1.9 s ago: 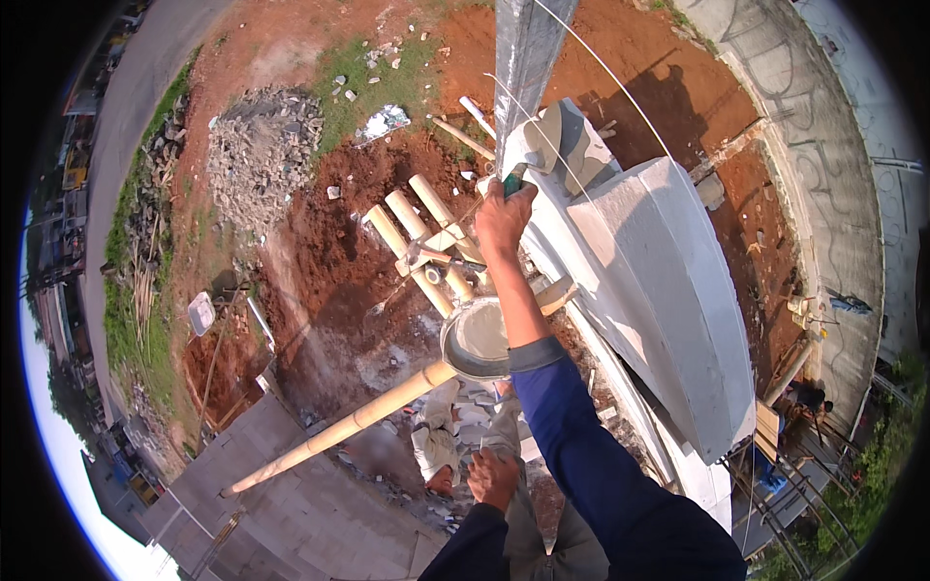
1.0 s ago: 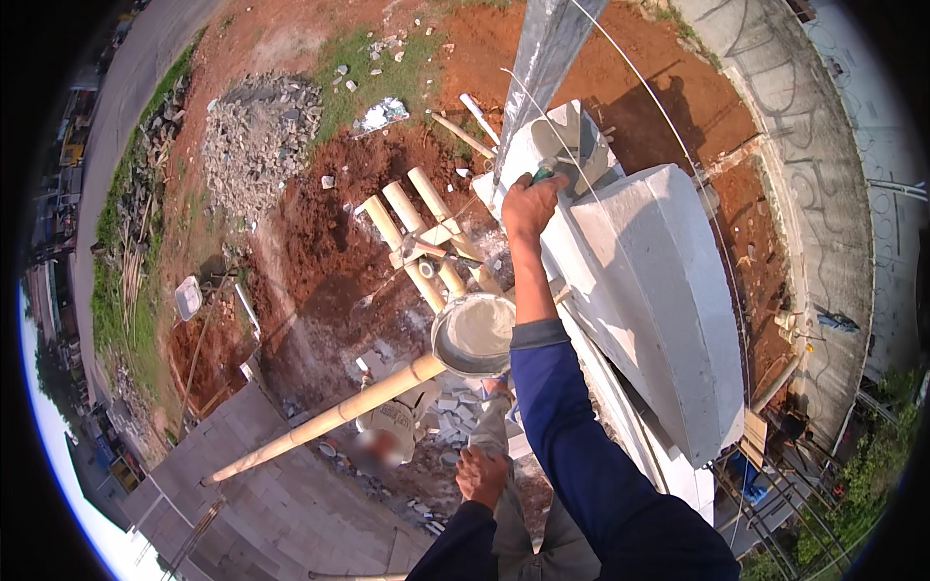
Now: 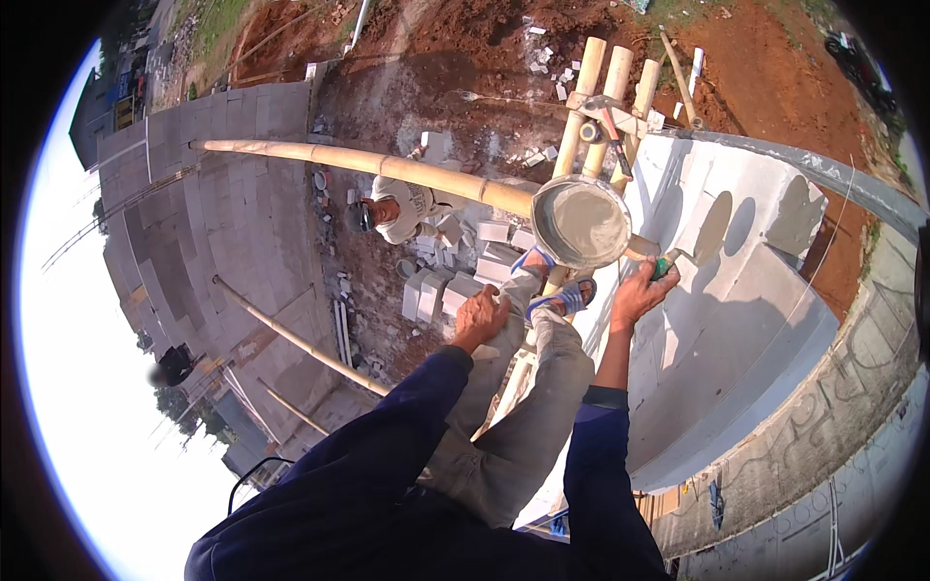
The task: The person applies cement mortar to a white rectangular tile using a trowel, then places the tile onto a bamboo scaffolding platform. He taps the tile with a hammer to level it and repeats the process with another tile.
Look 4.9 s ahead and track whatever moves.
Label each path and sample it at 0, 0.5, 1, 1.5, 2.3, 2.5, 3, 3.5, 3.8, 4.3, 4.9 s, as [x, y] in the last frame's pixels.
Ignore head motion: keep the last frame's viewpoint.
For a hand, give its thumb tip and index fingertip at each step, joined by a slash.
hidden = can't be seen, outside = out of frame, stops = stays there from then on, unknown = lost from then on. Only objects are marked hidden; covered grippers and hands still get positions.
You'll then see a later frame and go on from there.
round trowel with green handle: [693, 250] [614, 270] [588, 262] [590, 258] [601, 261] [607, 277] [611, 275] [603, 256] [587, 264] [593, 271] [689, 384]
light gray rectangular block: hidden hidden [444, 251] [448, 275] [495, 242] [539, 231] [575, 242] [531, 240] [533, 234] [601, 220] [798, 286]
left hand: [504, 303]/[490, 295] [460, 286]/[443, 275] [470, 290]/[445, 276] [461, 296]/[433, 288] [474, 270]/[462, 234] [510, 254]/[512, 214] [538, 259]/[552, 214] [499, 263]/[500, 214] [499, 262]/[499, 210] [561, 248]/[577, 190] [742, 340]/[836, 310]
right hand: [653, 256]/[663, 261] [589, 288]/[593, 291] [571, 277]/[574, 280] [578, 271]/[585, 277] [596, 282]/[604, 290] [597, 303]/[608, 310] [608, 303]/[621, 306] [596, 283]/[604, 282] [578, 275]/[590, 270] [578, 293]/[606, 280] [666, 436]/[714, 435]

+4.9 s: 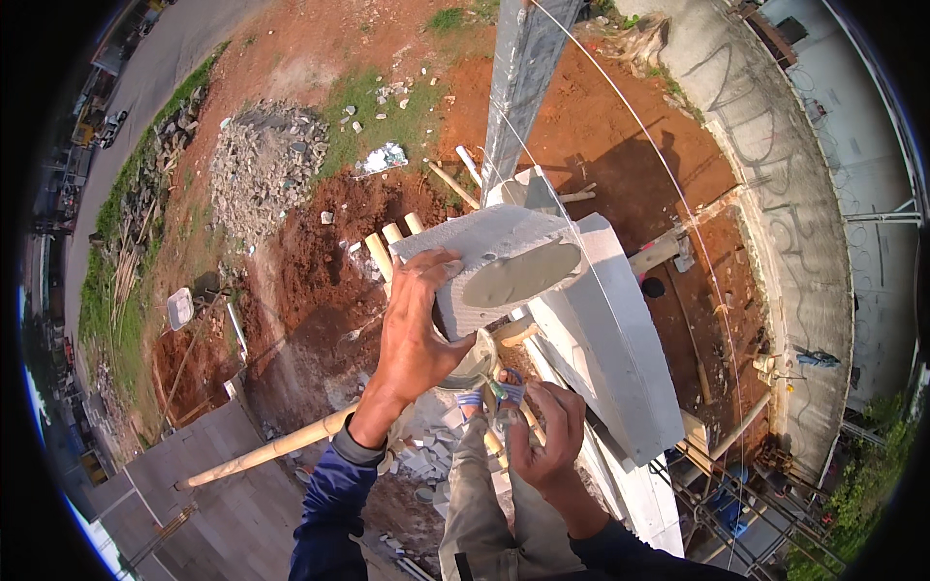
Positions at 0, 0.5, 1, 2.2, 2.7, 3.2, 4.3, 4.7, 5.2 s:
light gray rectangular block: [497, 264] [532, 245] [542, 247] [606, 227] [628, 241] [641, 216] [575, 175] [555, 179] [536, 197]
left hand: [476, 331]/[461, 266] [524, 306]/[549, 259] [546, 311]/[575, 285] [576, 287]/[596, 228] [592, 278]/[606, 229] [503, 417]/[493, 393] [499, 471]/[490, 460] [499, 89]/[429, 38] [428, 221]/[418, 203]
right hand: [518, 415]/[533, 384] [627, 296]/[635, 273] [600, 211]/[601, 206] [594, 147]/[583, 169] [666, 158]/[622, 178] [650, 193]/[674, 172] [572, 164]/[596, 131] [554, 171]/[579, 131] [522, 197]/[552, 156]

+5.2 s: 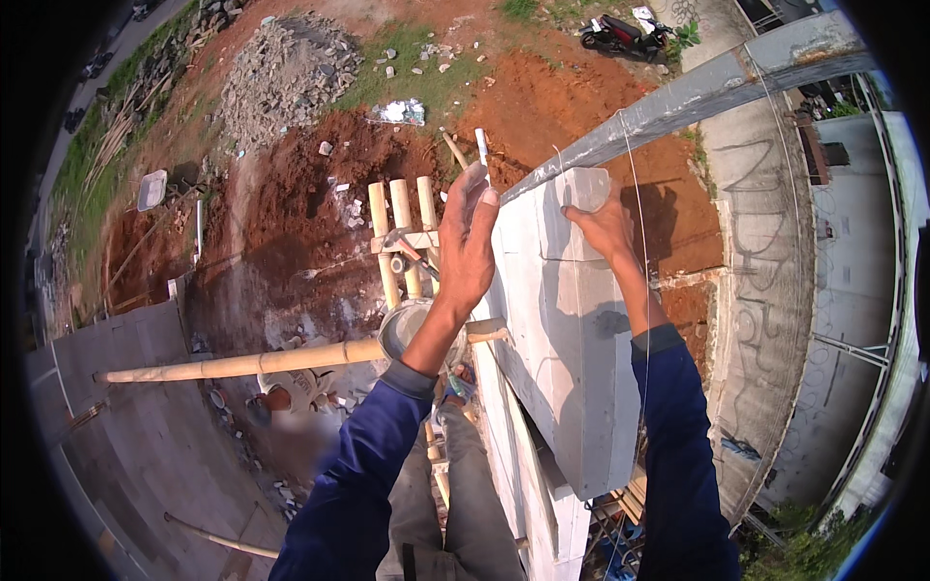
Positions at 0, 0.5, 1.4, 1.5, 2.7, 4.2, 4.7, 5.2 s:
left hand: [495, 200]/[479, 174] [427, 467]/[410, 449] [429, 470]/[411, 452] [429, 470]/[411, 452] [430, 469]/[412, 450] [356, 423]/[339, 421] [368, 436]/[341, 431] [362, 425]/[327, 426]
right hand: [568, 209]/[608, 182] [560, 217]/[609, 186] [590, 226]/[612, 200] [591, 229]/[610, 202] [594, 232]/[607, 200] [606, 329]/[627, 293] [465, 389]/[469, 373] [457, 388]/[471, 369]

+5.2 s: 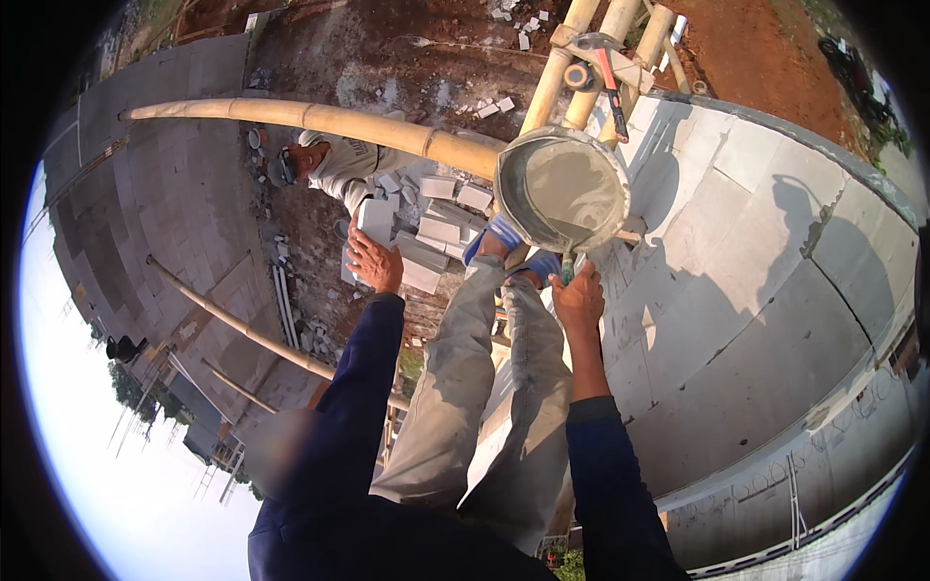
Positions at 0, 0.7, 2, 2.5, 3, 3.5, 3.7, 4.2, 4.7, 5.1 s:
round trowel with green handle: [570, 250] [578, 226] [616, 274] [570, 243] [576, 330] [614, 328] [604, 268] [572, 246] hidden hidden
white rectangular block: [373, 227] [377, 244] [508, 221] [468, 215] [550, 201] [555, 224] [513, 215] [445, 190] [584, 280] [799, 575]
left hand: [404, 242]/[358, 224] [351, 258]/[355, 240] [480, 182]/[519, 179] [443, 178]/[485, 176] [502, 157]/[544, 160] [520, 172]/[559, 177] [486, 180]/[527, 183] [481, 162]/[525, 167] [569, 190]/[616, 197] unknown
right hand: [559, 278]/[591, 267] [570, 244]/[581, 250] [583, 302]/[577, 299] [569, 249]/[571, 251] [520, 371]/[522, 359] [565, 378]/[561, 352] [569, 307]/[571, 295] [566, 273]/[598, 258] outside unknown

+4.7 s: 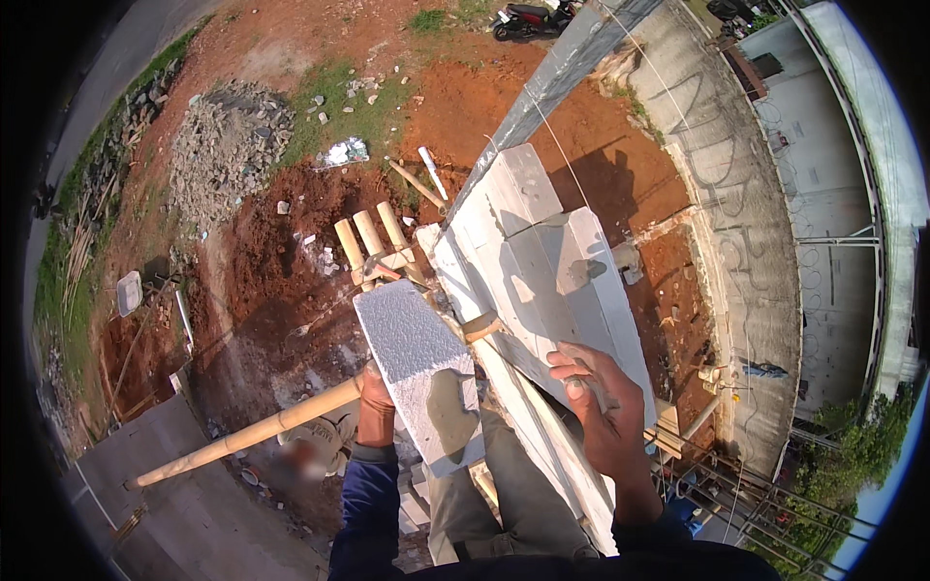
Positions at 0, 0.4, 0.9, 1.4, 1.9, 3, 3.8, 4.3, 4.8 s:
white rectangular block: [421, 375] [517, 336] hidden [761, 134] [585, 151] [551, 182] stops
left hand: [377, 357]/[406, 339] [468, 311]/[512, 278] unknown

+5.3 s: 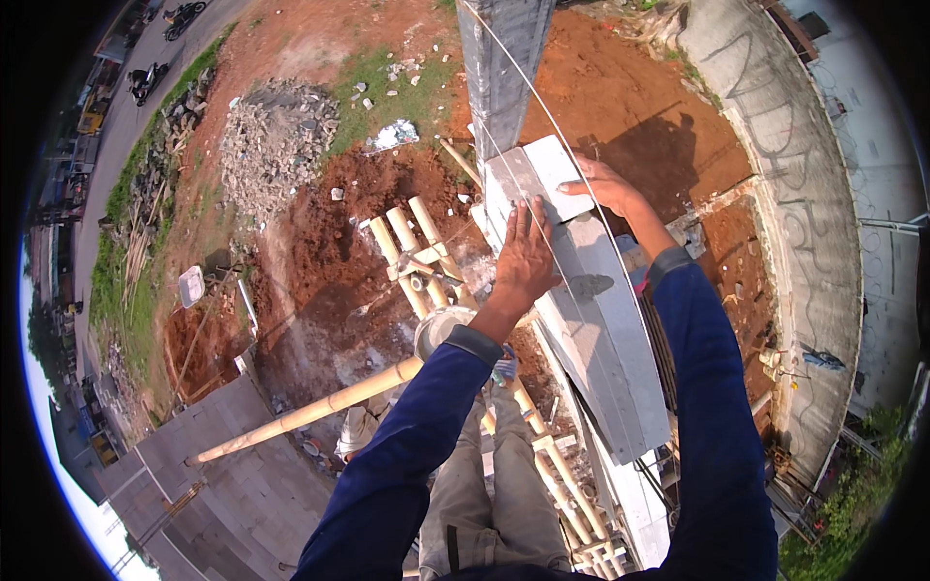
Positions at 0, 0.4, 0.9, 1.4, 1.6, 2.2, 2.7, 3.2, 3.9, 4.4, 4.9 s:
white rectangular block: [558, 177] [558, 178] [557, 176] [555, 176] [556, 177] [557, 184] [570, 180] [582, 179] [569, 180] stops
left hand: [564, 279]/[542, 215] [563, 280]/[541, 216] [565, 278]/[541, 212] [561, 278]/[540, 210] [563, 278]/[540, 208] [564, 279]/[541, 212] [571, 279]/[550, 210] [557, 193]/[513, 184] [555, 197]/[509, 181] stops
right hand: [560, 188]/[558, 160] [559, 190]/[557, 158] [558, 190]/[556, 162] [558, 176]/[576, 154] [572, 145]/[590, 129] [544, 162]/[533, 137] [546, 162]/[544, 136] [542, 164]/[543, 134] [541, 170]/[539, 133] [539, 172]/[530, 139] [539, 172]/[531, 140]

